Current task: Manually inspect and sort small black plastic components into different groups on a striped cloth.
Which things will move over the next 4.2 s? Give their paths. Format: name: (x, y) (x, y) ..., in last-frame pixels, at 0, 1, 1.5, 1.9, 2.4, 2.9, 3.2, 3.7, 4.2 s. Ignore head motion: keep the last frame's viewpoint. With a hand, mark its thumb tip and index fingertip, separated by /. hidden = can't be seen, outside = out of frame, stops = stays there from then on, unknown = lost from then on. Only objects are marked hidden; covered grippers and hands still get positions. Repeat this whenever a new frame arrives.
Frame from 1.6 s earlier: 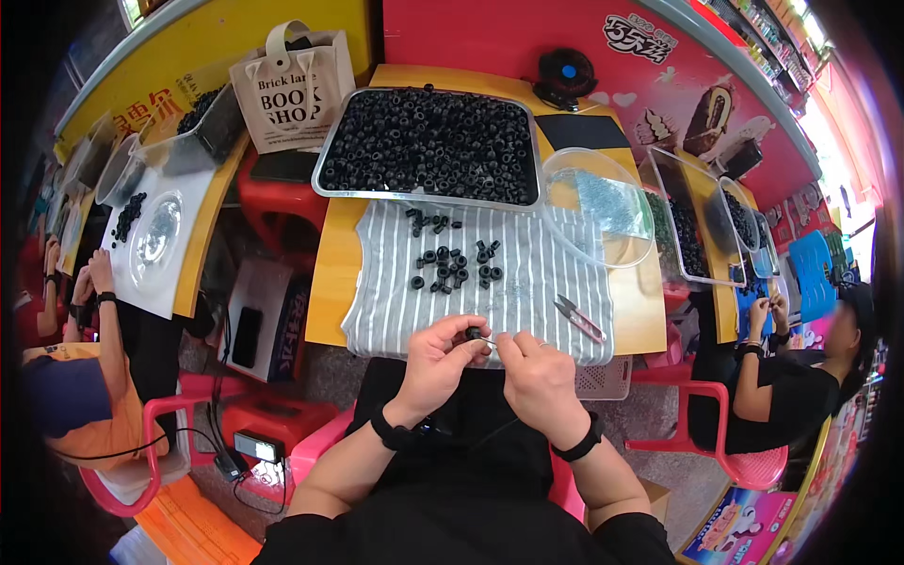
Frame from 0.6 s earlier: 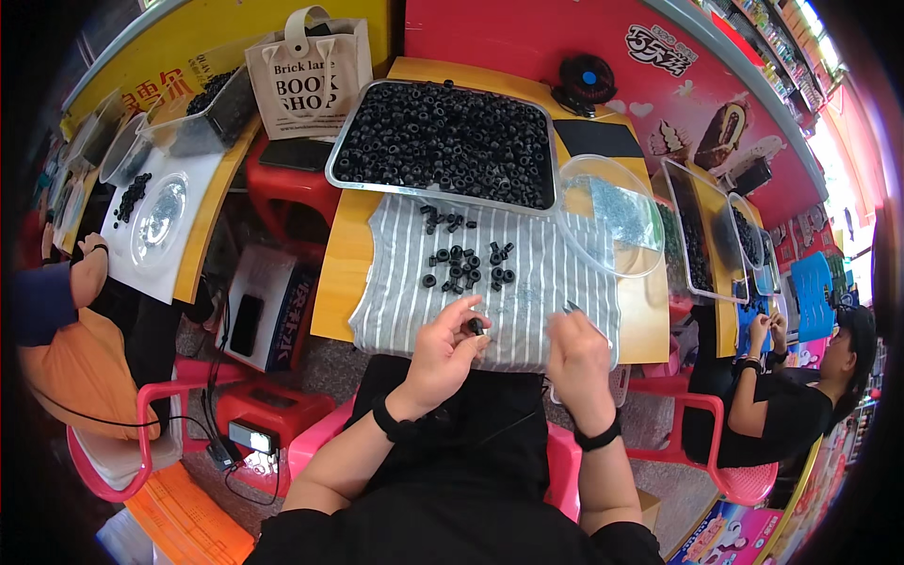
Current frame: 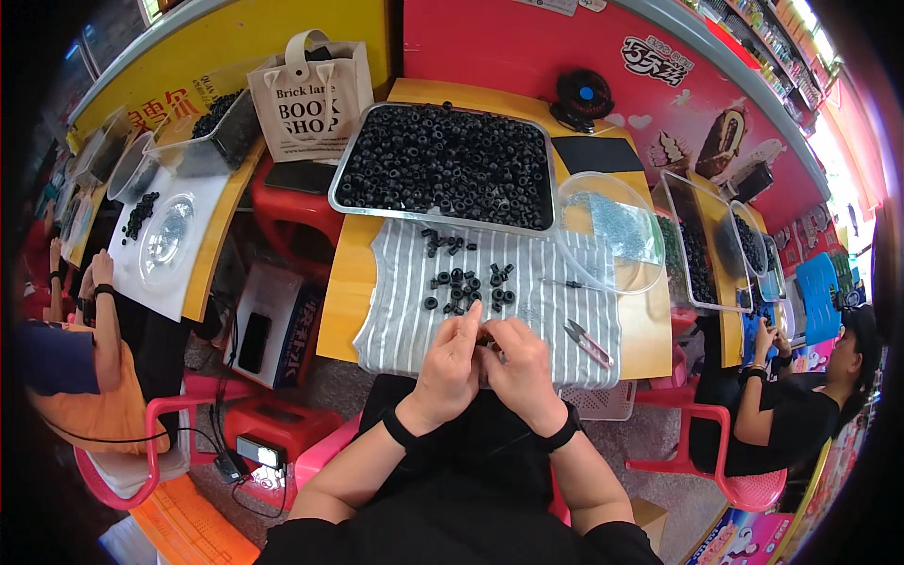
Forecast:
black plastic ring component: (484, 342) hidden hidden hidden (504, 378) (511, 398) (517, 398) hidden hidden
left hand: (475, 351)/(478, 302) (535, 397)/(542, 366) (527, 397)/(537, 377) (520, 399)/(530, 377) (496, 384)/(498, 361) (494, 404)/(499, 391) (501, 408)/(506, 393) (486, 394)/(484, 387) (478, 370)/(483, 366)
right hand: (485, 347)/(483, 334) (477, 369)/(474, 356) (472, 372)/(466, 362) (469, 371)/(465, 361) (500, 392)/(507, 366) (493, 413)/(514, 390) (507, 405)/(520, 393) (667, 310)/(668, 295) (640, 552)/(618, 537)

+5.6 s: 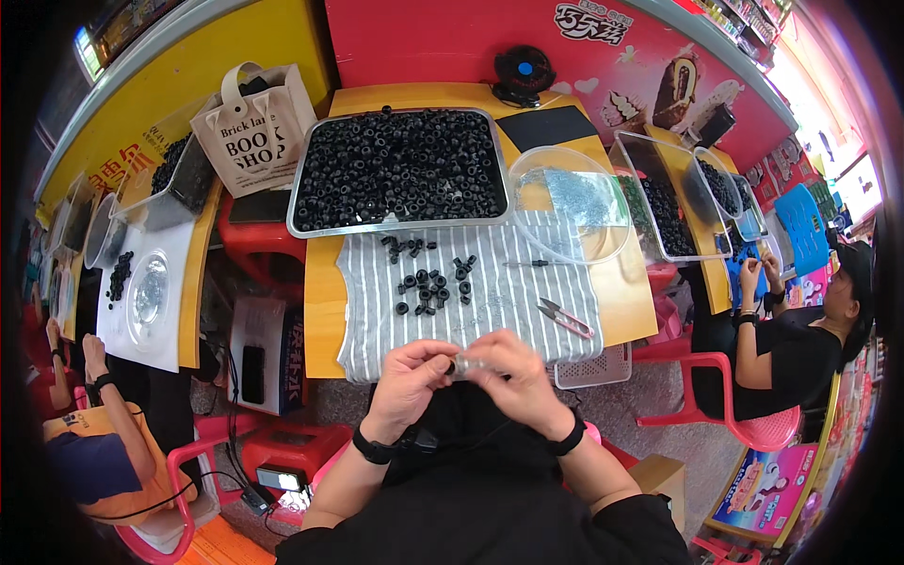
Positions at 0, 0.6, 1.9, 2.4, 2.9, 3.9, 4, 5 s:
black plastic ring component: (452, 366) (445, 352) (455, 364) (408, 361) (430, 351) (460, 367) stops
small black plastic plug: hidden hidden hidden hidden (454, 346) (468, 365) (468, 365) hidden
left hand: (442, 359)/(453, 348) (433, 349)/(440, 338) (447, 372)/(457, 353) (399, 366)/(407, 344) (420, 362)/(431, 344) (450, 371)/(458, 352) (450, 372)/(458, 352) (455, 371)/(466, 356)
right hand: (474, 371)/(473, 353) (496, 322)/(508, 319) (560, 281)/(562, 279) (439, 317)/(443, 314) (458, 353)/(458, 346) (471, 367)/(472, 363) (470, 369)/(471, 364) (469, 378)/(477, 372)

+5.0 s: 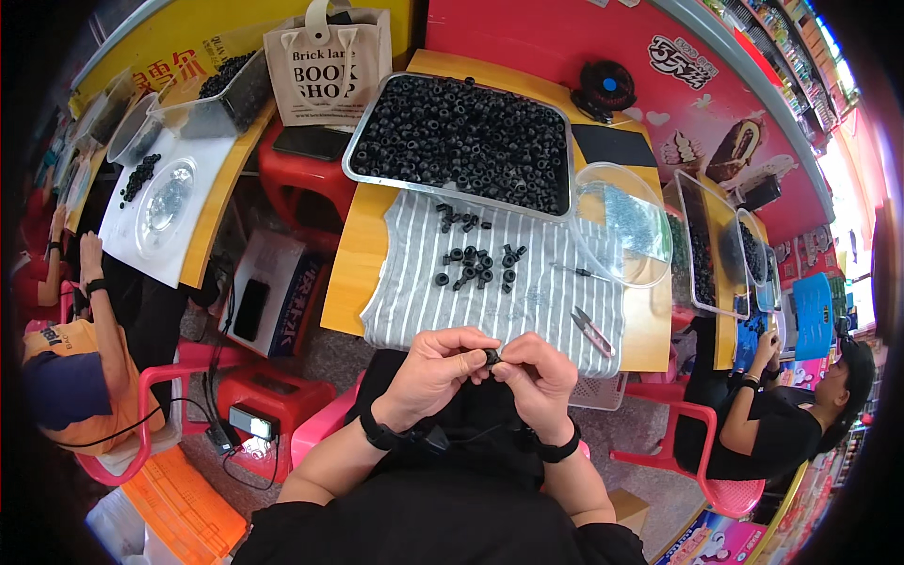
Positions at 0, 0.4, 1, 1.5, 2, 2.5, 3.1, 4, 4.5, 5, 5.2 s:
black plastic ring component: (492, 357) (492, 363) (496, 368) (492, 369) (494, 361) (487, 351) (479, 339) (469, 326) stops
thin awl with black handle: (578, 270) (578, 270) (578, 270) (578, 270) (578, 270) (578, 270) hidden hidden (481, 332) hidden hidden
left hand: (483, 356)/(497, 343) (484, 363)/(498, 349) (487, 368)/(499, 355) (481, 369)/(494, 357) (487, 364)/(504, 347) (486, 369)/(505, 352) (465, 335)/(488, 327) (457, 321)/(477, 314) (457, 316)/(472, 308) (470, 325)/(476, 312) (474, 328)/(477, 312)
right hand: (494, 366)/(505, 363) (492, 371)/(505, 365) (495, 375)/(510, 373) (489, 379)/(505, 374) (484, 373)/(504, 364) (486, 376)/(503, 378) (572, 297)/(566, 277) (544, 315)/(545, 310) (496, 355)/(492, 345) (480, 353)/(483, 337) (480, 353)/(485, 338)

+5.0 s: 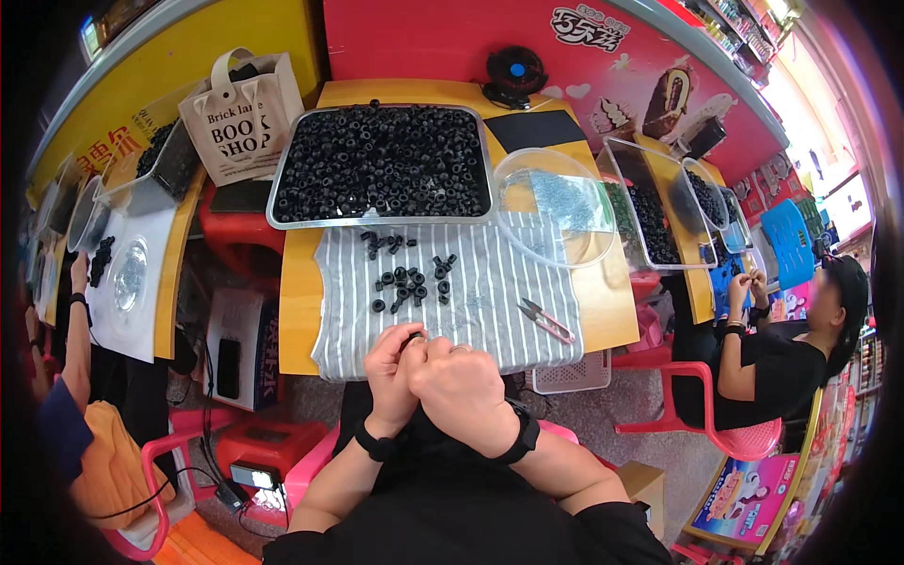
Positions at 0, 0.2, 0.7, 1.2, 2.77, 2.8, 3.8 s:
black plastic ring component: (415, 338) (418, 337) (411, 335) (428, 346) (420, 363) (421, 360) (429, 371)
left hand: (420, 342)/(423, 328) (424, 343)/(424, 328) (403, 330)/(416, 322) (412, 341)/(429, 314) (412, 364)/(421, 351) (413, 364)/(422, 350) (420, 372)/(429, 360)
right hand: (434, 367)/(432, 352) (434, 367)/(435, 351) (488, 341)/(483, 335) (451, 353)/(445, 330) (452, 341)/(452, 340) stops

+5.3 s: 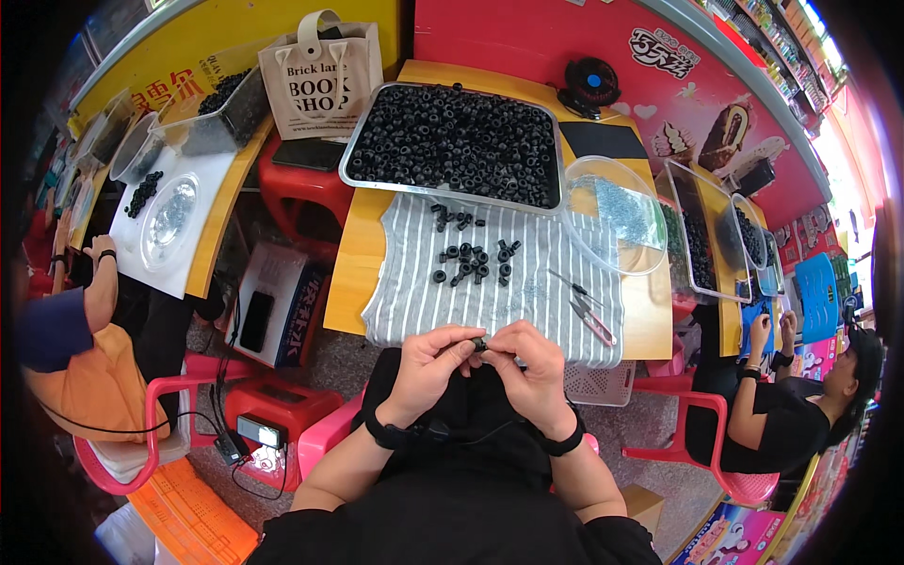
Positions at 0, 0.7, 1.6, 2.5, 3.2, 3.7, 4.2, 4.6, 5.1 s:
black plastic ring component: (477, 345) (477, 349) hidden (465, 326) (461, 322) (471, 327) (474, 330) (483, 334) hidden
thin awl with black handle: (573, 285) (573, 285) (573, 285) hidden (479, 332) (522, 315) (558, 301) (582, 290) (582, 290)
left hand: (470, 345)/(485, 332) (472, 350)/(486, 339) (472, 350)/(494, 346) (453, 318)/(477, 317) (459, 326)/(471, 313) (472, 335)/(477, 322) (460, 324)/(487, 312) (473, 325)/(486, 297) (488, 332)/(482, 300)
right hand: (489, 351)/(493, 347) (486, 357)/(491, 352) (482, 361)/(491, 362) (582, 294)/(579, 285) (503, 361)/(490, 340) (495, 366)/(494, 358) (587, 304)/(583, 295) (485, 347)/(486, 329) (481, 341)/(487, 332)

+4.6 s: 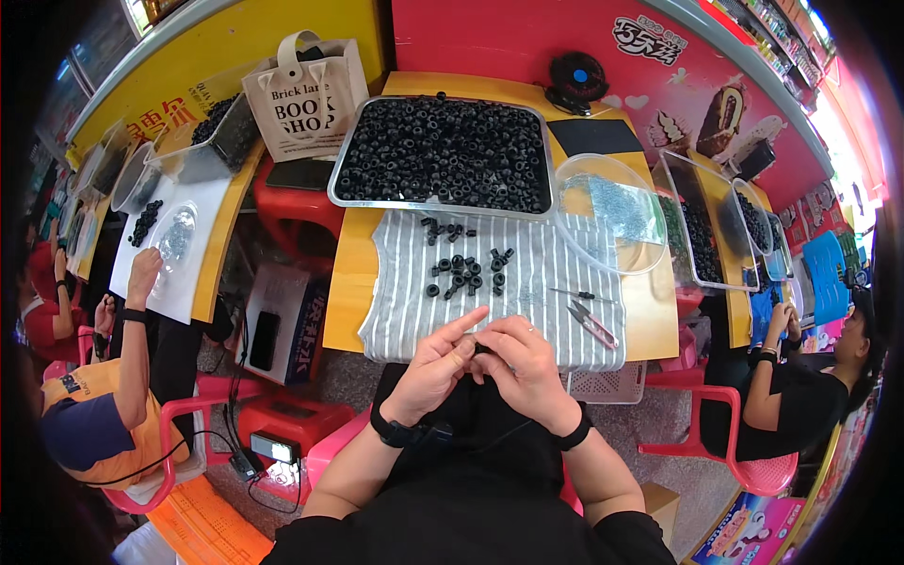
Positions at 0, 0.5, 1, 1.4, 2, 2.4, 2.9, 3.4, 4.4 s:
black plastic ring component: (479, 346) hidden hidden hidden hidden (504, 326) (494, 348) (491, 358) hidden
left hand: (467, 338)/(481, 308) (482, 344)/(475, 312) (525, 363)/(526, 353) (523, 354)/(526, 343) (527, 367)/(531, 347) (482, 342)/(476, 315) (486, 352)/(490, 342) (484, 361)/(487, 354) (453, 344)/(459, 335)
right hand: (481, 358)/(480, 341) (480, 351)/(485, 342) (467, 358)/(470, 341) (494, 360)/(495, 341) (471, 359)/(467, 337) (504, 319)/(496, 323) (507, 341)/(490, 336) (500, 359)/(491, 349) (496, 324)/(493, 312)

